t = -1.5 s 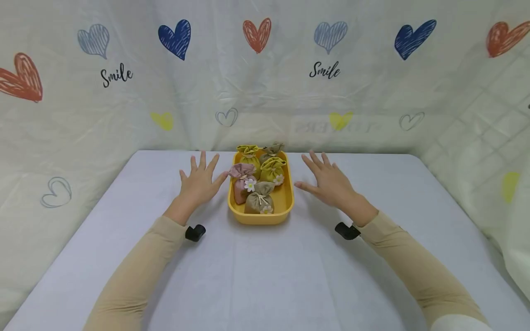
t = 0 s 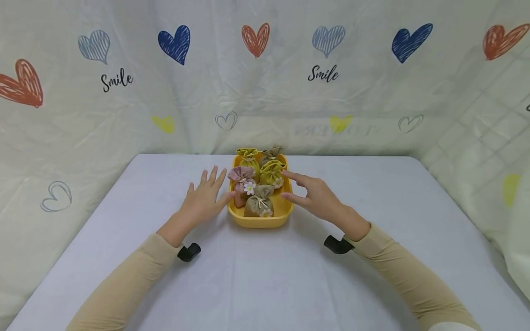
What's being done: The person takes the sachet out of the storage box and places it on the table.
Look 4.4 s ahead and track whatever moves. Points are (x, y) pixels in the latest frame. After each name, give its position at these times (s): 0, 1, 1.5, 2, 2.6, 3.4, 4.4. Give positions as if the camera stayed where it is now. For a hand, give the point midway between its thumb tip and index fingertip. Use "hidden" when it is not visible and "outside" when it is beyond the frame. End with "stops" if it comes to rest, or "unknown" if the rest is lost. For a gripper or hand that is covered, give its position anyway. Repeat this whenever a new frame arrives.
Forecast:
beige sachet with white flower: (259, 203) (259, 203) (259, 203) (260, 203) (260, 201) (262, 199) (265, 190)
left hand: (236, 181) (242, 192) stops
right hand: (289, 185) (278, 187) (274, 189) (274, 194) (274, 192) (273, 186) (279, 174)

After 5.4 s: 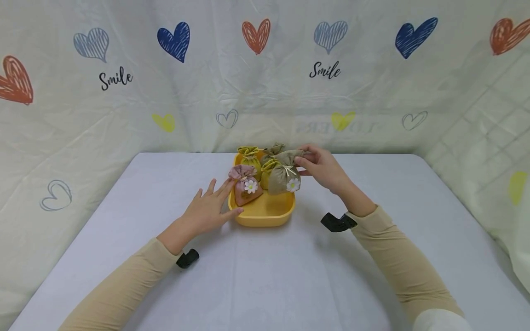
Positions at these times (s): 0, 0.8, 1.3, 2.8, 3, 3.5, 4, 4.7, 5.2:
beige sachet with white flower: (284, 175) (306, 174) (317, 173) (341, 172) (344, 173) (350, 174) (354, 175) stops
right hand: (302, 157) (324, 157) (337, 153) (361, 153) (364, 153) (369, 155) (376, 156) (379, 158) (380, 158)

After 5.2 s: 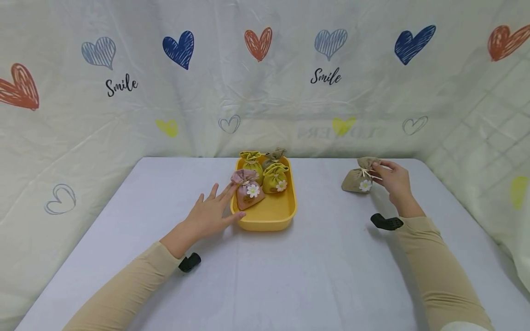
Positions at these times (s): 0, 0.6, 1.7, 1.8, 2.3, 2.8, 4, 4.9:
right hand: (381, 162) (389, 162) (388, 151) (384, 151) (363, 153) (333, 164) (302, 169) (289, 169)

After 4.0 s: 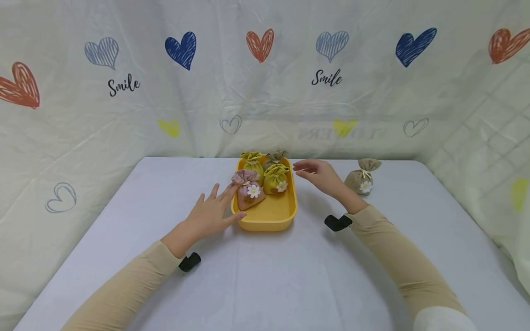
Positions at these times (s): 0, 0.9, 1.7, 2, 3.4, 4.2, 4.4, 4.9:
yellow sachet with white flower: (276, 179) (276, 179) (275, 179) (274, 179) (279, 169) (285, 169) (288, 169) (299, 168)
right hand: (302, 170) (290, 170) (286, 167) (284, 166) (292, 154) (300, 153) (303, 153) (314, 153)

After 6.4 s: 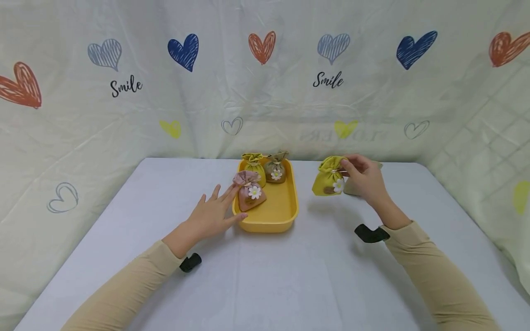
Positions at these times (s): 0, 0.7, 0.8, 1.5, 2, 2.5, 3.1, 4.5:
yellow sachet with white flower: (329, 177) (347, 175) (350, 175) (368, 176) (380, 175) (391, 176) (395, 179) (398, 184)
right hand: (348, 161) (366, 158) (368, 159) (388, 159) (402, 159) (412, 160) (417, 164) (422, 170)

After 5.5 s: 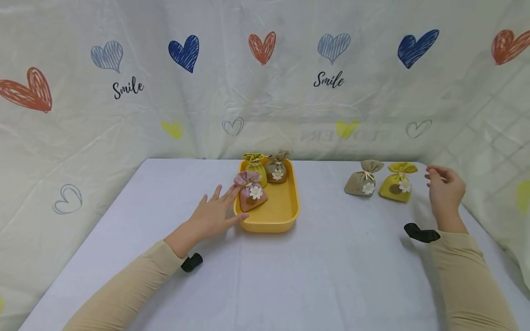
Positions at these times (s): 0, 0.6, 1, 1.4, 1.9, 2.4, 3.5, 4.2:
right hand: (439, 167) (431, 159) (412, 158) (390, 156) (360, 158) (331, 162) (277, 180) (269, 178)

